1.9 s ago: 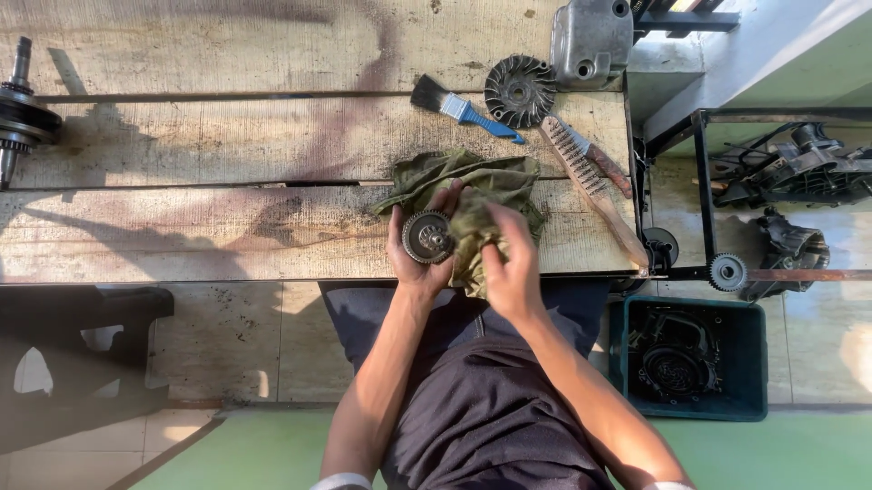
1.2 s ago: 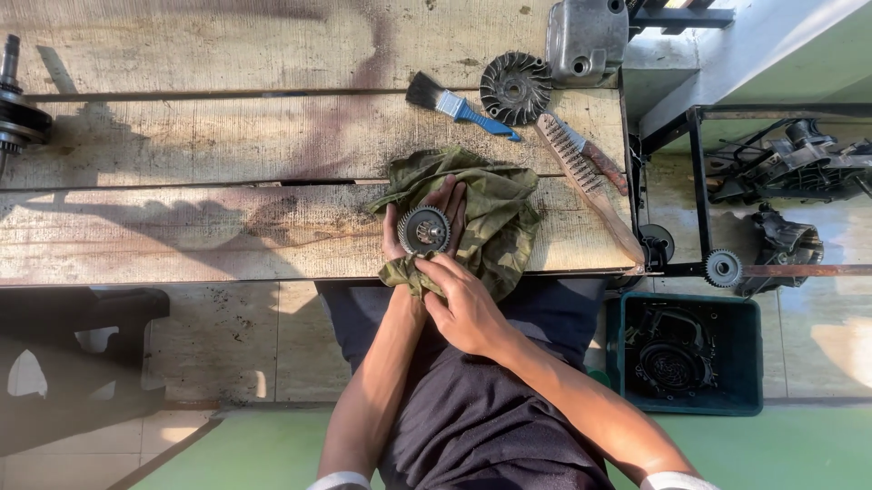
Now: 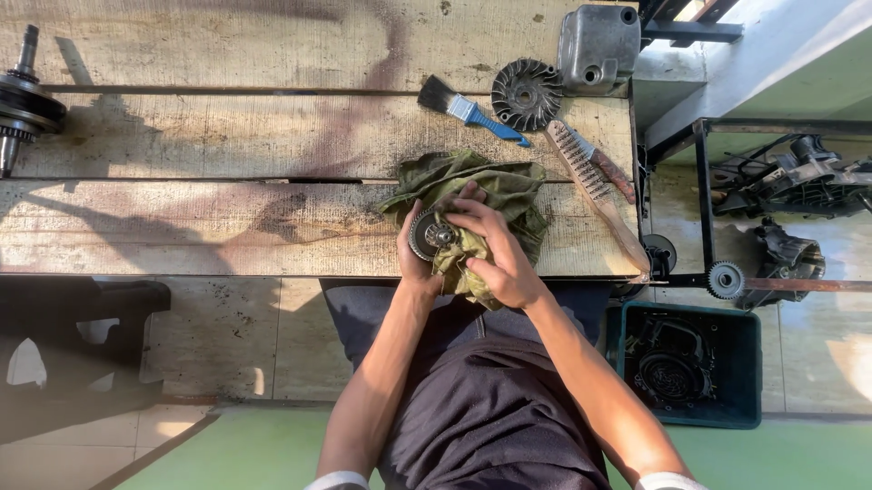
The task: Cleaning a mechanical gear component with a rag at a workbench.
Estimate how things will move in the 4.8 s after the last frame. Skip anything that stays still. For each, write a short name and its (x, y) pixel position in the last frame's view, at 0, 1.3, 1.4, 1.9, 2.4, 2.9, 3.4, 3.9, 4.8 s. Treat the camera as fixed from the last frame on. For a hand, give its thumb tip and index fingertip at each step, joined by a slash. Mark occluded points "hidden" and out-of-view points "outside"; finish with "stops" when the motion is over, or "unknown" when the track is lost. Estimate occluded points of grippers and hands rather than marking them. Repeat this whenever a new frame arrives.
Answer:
left hand: (417, 196)/(455, 189) (418, 213)/(458, 185) (408, 213)/(438, 199) (418, 204)/(449, 193) (411, 211)/(435, 208) (406, 206)/(443, 186) (414, 208)/(450, 183) (415, 199)/(455, 190) (414, 203)/(446, 198)
right hand: (468, 262)/(453, 210) (402, 276)/(408, 212) (412, 295)/(403, 268) (467, 236)/(460, 219) (440, 237)/(434, 217) (445, 275)/(453, 235) (412, 289)/(405, 230) (469, 225)/(463, 219) (429, 281)/(433, 248)

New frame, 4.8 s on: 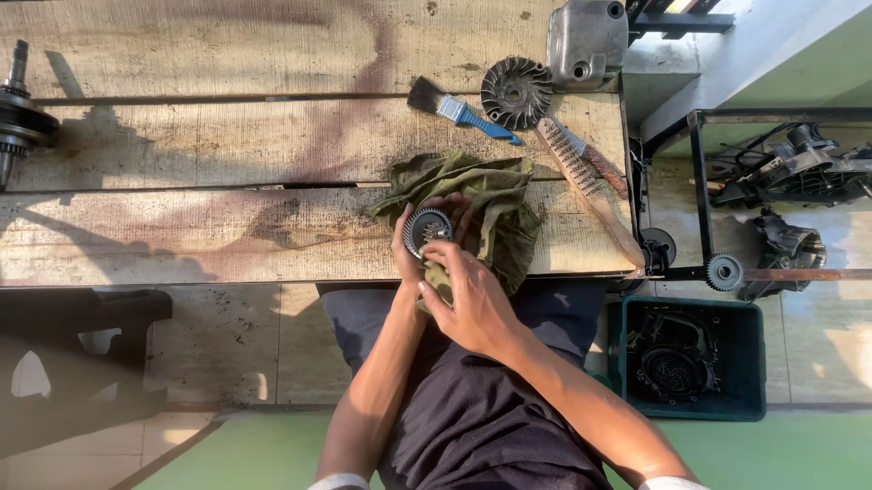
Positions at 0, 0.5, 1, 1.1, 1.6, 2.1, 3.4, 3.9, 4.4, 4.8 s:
left hand: (407, 206)/(438, 200) (398, 210)/(431, 204) (413, 207)/(447, 199) (415, 210)/(445, 201) (401, 209)/(438, 193) (406, 224)/(417, 190) (401, 214)/(429, 200) (406, 218)/(431, 200) (393, 210)/(424, 194) (399, 213)/(429, 199)
right hand: (422, 284)/(425, 250) (433, 290)/(435, 292) (449, 217)/(444, 227) (441, 227)/(438, 236) (455, 252)/(453, 259) (400, 289)/(396, 243) (447, 245)/(456, 251) (425, 270)/(408, 253) (459, 258)/(441, 243) (459, 227)/(416, 221)

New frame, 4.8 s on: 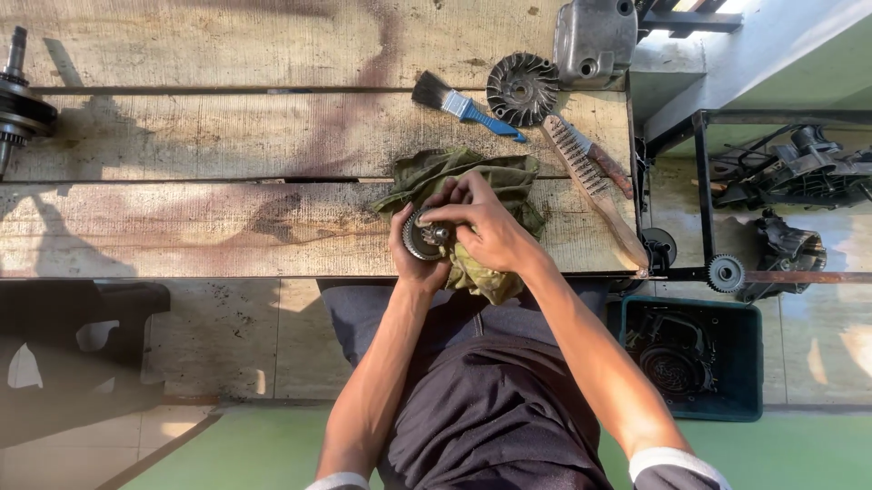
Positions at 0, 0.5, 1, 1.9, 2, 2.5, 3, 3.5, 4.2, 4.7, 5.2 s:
left hand: (402, 209)/(432, 195) (384, 206)/(427, 189) (391, 206)/(428, 195) (391, 205)/(427, 195) (398, 205)/(433, 195) (406, 207)/(440, 197) (403, 205)/(438, 190) (411, 200)/(444, 182) (396, 202)/(432, 190) (416, 206)/(440, 197) (411, 197)/(448, 179)
right hand: (462, 224)/(420, 217) (459, 264)/(449, 243) (425, 291)/(417, 246) (464, 257)/(449, 241) (472, 244)/(450, 216) (458, 227)/(443, 202) (448, 256)/(447, 241) (432, 236)/(419, 205) (461, 248)/(452, 242) (445, 204)/(448, 204) (446, 237)/(437, 216)

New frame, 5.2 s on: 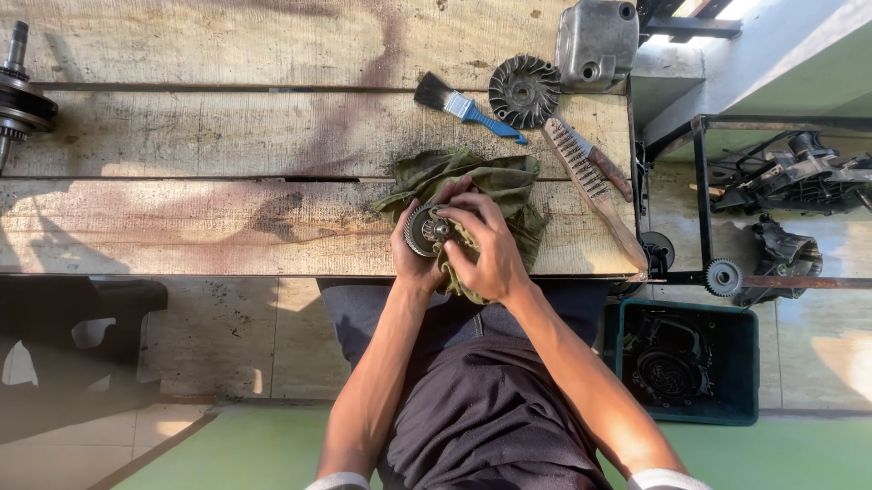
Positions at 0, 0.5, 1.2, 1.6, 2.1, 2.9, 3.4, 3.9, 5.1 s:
right hand: (448, 238)/(439, 217) (439, 265)/(440, 257) (433, 266)/(425, 256) (459, 224)/(460, 203) (453, 217)/(450, 207) (466, 239)/(457, 226) (462, 257)/(463, 247) (472, 232)/(463, 211) (453, 266)/(455, 248)

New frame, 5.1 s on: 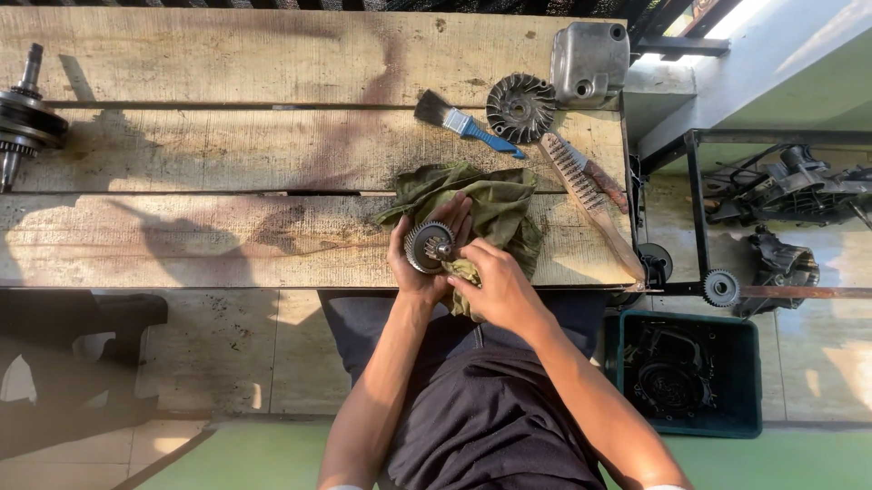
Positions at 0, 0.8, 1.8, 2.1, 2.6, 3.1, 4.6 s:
right hand: (454, 278)/(456, 260) (459, 230)/(452, 225) (423, 261)/(416, 257) (459, 255)/(453, 259) (440, 224)/(438, 222) (445, 269)/(449, 258) (463, 219)/(451, 211)

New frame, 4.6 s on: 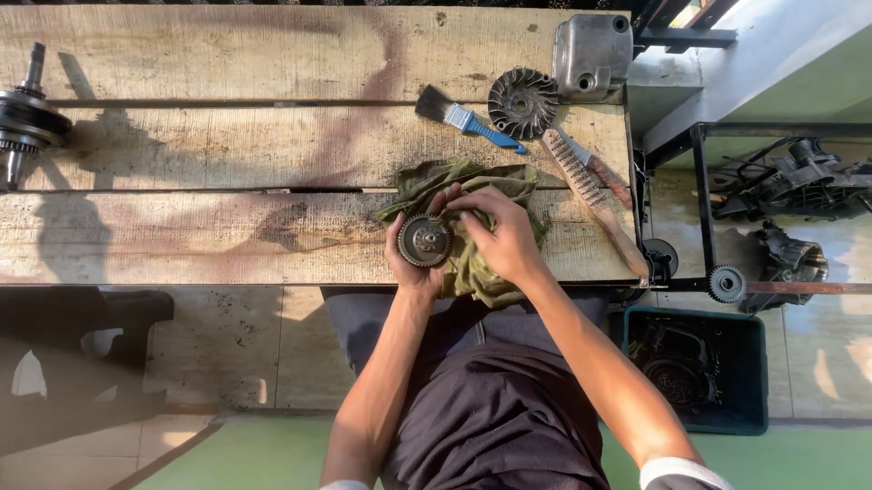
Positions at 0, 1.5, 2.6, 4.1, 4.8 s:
right hand: (462, 214)/(450, 206) (445, 226)/(438, 218) (447, 256)/(445, 244) (437, 283)/(429, 264) (451, 253)/(453, 223)

